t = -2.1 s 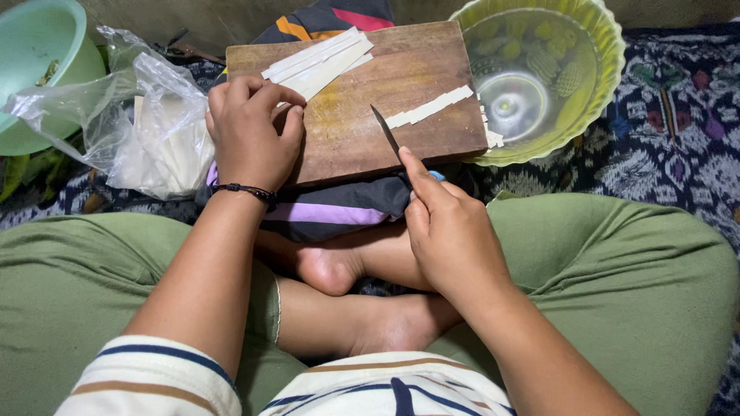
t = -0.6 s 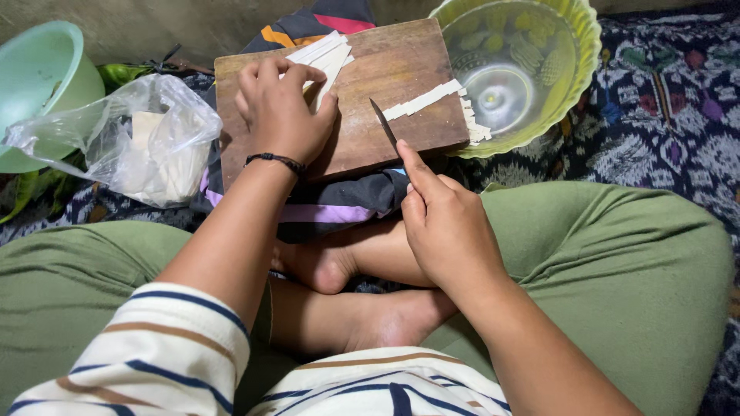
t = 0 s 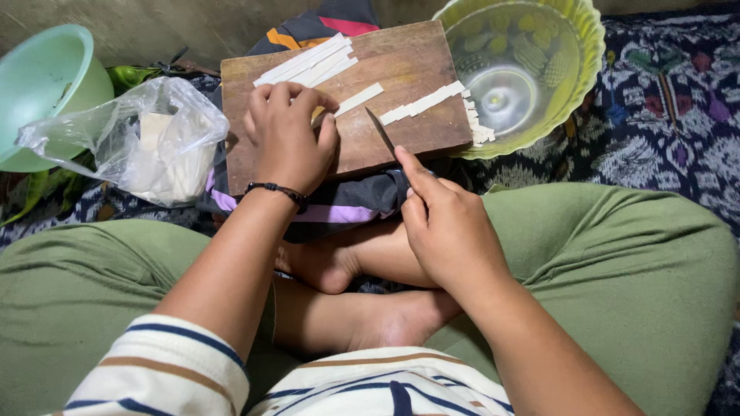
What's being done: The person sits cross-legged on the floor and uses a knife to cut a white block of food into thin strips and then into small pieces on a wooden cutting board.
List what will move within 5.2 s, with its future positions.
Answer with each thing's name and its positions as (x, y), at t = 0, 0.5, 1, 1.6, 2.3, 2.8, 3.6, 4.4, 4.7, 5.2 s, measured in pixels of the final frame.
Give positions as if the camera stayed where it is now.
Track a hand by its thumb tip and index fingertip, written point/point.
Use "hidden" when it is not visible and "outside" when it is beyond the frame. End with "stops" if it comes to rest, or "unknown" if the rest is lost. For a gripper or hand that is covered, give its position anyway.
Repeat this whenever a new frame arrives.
small knife with blue handle: (388, 142) (394, 143) (398, 135) (384, 140) (384, 138) (378, 144) (371, 150) (363, 153) stops
thin white food strip: (350, 103) (346, 130) (348, 140) (347, 142) (363, 132) (363, 132) (357, 136) hidden hidden (336, 149)
left hand: (329, 122)/(331, 112) (321, 150)/(322, 137) (329, 155)/(329, 146) (329, 156)/(329, 146) (364, 169)/(359, 135) (363, 169)/(362, 134) (362, 170)/(355, 139) (362, 171)/(347, 140) (360, 172)/(347, 141) (335, 160)/(326, 142)
right hand: (410, 195)/(397, 147) (412, 193)/(401, 145) (416, 185)/(407, 137) (406, 194)/(394, 146) (405, 188)/(390, 140) (403, 198)/(388, 151) (395, 206)/(380, 157) (388, 211)/(370, 160) stops

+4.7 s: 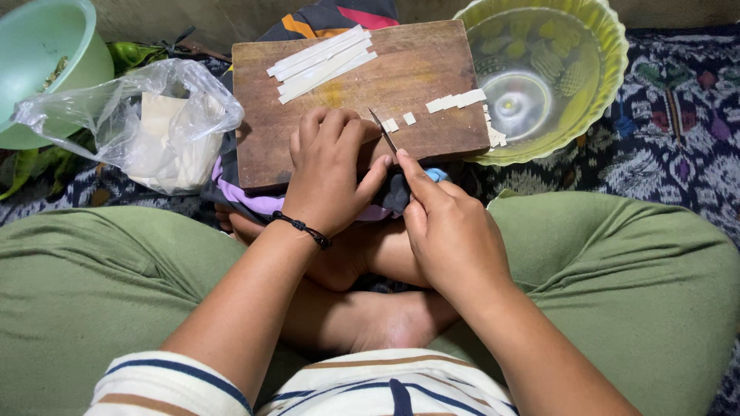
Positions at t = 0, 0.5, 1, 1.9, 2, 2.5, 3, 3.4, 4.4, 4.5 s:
small knife with blue handle: (392, 144) (388, 144) (387, 144) (382, 148) (381, 147) (374, 146) (371, 148) (373, 147) (398, 138) (398, 138)
left hand: (384, 164)/(373, 131) (358, 150)/(350, 131) (350, 149)/(348, 142) (349, 149)/(348, 142) (350, 150)/(348, 143) (351, 149)/(348, 141) (351, 147)/(351, 137) stops
right hand: (413, 203)/(398, 153) (410, 202)/(393, 152) (410, 202)/(395, 150) (404, 207)/(390, 155) (404, 206)/(390, 153) (398, 209)/(382, 154) (393, 212)/(380, 155) (397, 208)/(382, 154) (420, 196)/(405, 147) (421, 194)/(406, 144)

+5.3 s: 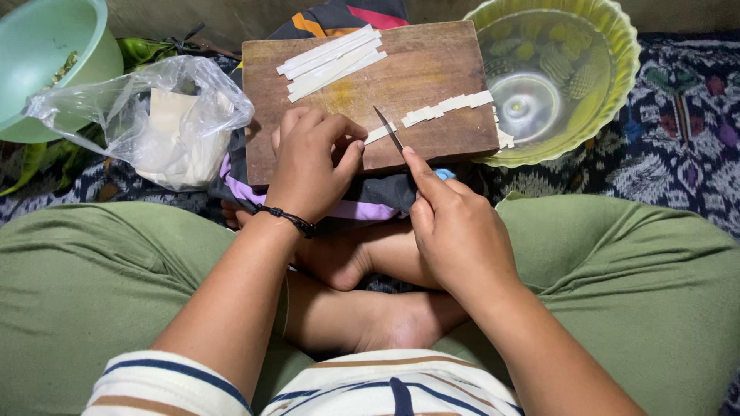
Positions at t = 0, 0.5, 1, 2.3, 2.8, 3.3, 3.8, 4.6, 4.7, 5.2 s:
small knife with blue handle: (397, 142) (390, 146) (389, 145) (379, 156) (377, 156) (377, 155) (378, 155) (404, 141) stops
thin white food strip: hidden hidden hidden hidden hidden (340, 77) (340, 77) (325, 83) (329, 91) (366, 97)
left hand: (359, 147)/(359, 139) (359, 147)/(359, 139) (359, 147)/(359, 139) (360, 149)/(352, 142) (360, 148)/(352, 141) (360, 148)/(350, 142) (360, 148)/(350, 141) (310, 129)/(294, 90) (311, 132)/(304, 98) (328, 129)/(335, 102)
right hand: (421, 200)/(405, 151) (412, 204)/(397, 152) (412, 203)/(397, 152) (403, 215)/(387, 163) (403, 216)/(387, 163) (403, 216)/(386, 162) (402, 212)/(386, 161) (427, 199)/(414, 146) stops

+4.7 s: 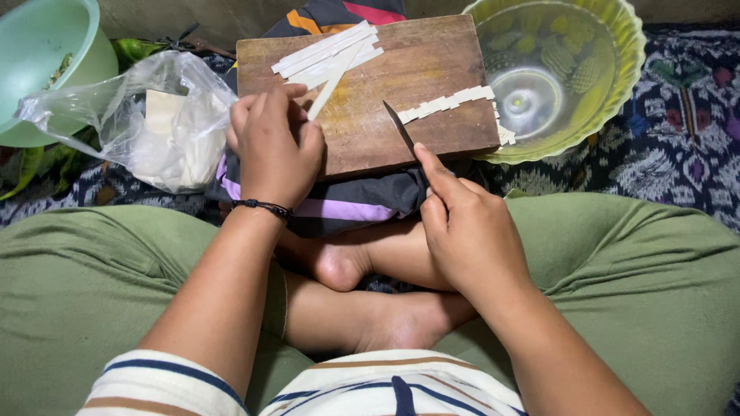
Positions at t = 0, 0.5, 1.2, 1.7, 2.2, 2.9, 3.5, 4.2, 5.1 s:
small knife with blue handle: (407, 138) (404, 140) (433, 124) (426, 129) (423, 127) (413, 130) (406, 134) (401, 133) (393, 139)
thin white food strip: (328, 88) (366, 94) (380, 120) (378, 121) (400, 113) (398, 114) (385, 119) (371, 125) (378, 124)
left hand: (310, 129)/(303, 95) (327, 127)/(334, 99) (328, 140)/(344, 117) (347, 144)/(353, 119) (403, 169)/(387, 112) (401, 177)/(389, 111) (401, 177)/(383, 110) (397, 177)/(370, 111) (396, 177)/(361, 111)
right hand: (430, 197)/(417, 146) (428, 200)/(415, 148) (451, 183)/(443, 130) (444, 185)/(434, 134) (443, 185)/(433, 135) (431, 186)/(420, 135) (427, 192)/(414, 144) (424, 192)/(410, 142) (414, 198)/(401, 148)

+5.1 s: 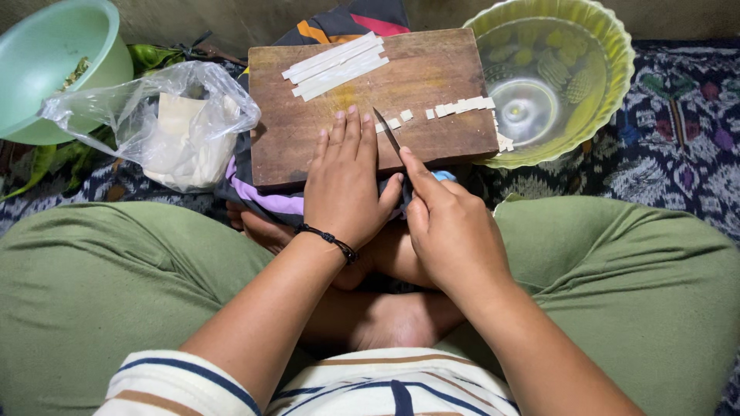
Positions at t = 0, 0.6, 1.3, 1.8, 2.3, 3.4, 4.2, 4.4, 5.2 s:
small knife with blue handle: (394, 142) (394, 142) (384, 145) (393, 138) (387, 144) (379, 148) (373, 146) (371, 145) (368, 150)
thin white food strip: (379, 127) (368, 131) (356, 138) (359, 138) (366, 138) (358, 141) (352, 143) stops
left hand: (396, 179)/(362, 114) (386, 180)/(349, 122) (374, 187)/(328, 128) (375, 189)/(334, 127) (383, 186)/(345, 128) (353, 157)/(343, 130) (339, 152)/(333, 148) stops
right hand: (415, 199)/(402, 150) (412, 200)/(401, 149) (403, 202)/(392, 152) (416, 194)/(403, 145) (408, 199)/(395, 152) (402, 204)/(388, 154) (398, 203)/(382, 153) (397, 203)/(382, 154) (392, 206)/(376, 156)

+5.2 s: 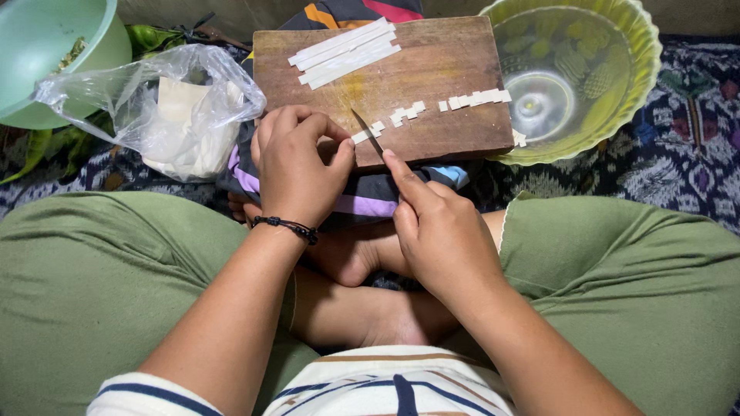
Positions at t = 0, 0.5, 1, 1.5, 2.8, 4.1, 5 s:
small knife with blue handle: (377, 146) (378, 145) (369, 151) (363, 156) (426, 128) (431, 121) (421, 123)
thin white food strip: hidden hidden (355, 69) (355, 69) (373, 60) (387, 120) (396, 116)
row of small white food pieces: (479, 98) (479, 98) (479, 98) (479, 98) (495, 95) (488, 101) (488, 101)
left hand: (348, 146)/(339, 143) (349, 146)/(338, 143) (347, 146)/(336, 143) (336, 137)/(325, 137) (348, 95)/(345, 67) (352, 142)/(367, 124) (368, 146)/(382, 126)
right hand: (401, 204)/(386, 151) (401, 201)/(387, 151) (394, 209)/(379, 157) (390, 214)/(375, 161) (446, 188)/(437, 134) (450, 177)/(439, 128) (439, 181)/(429, 130)

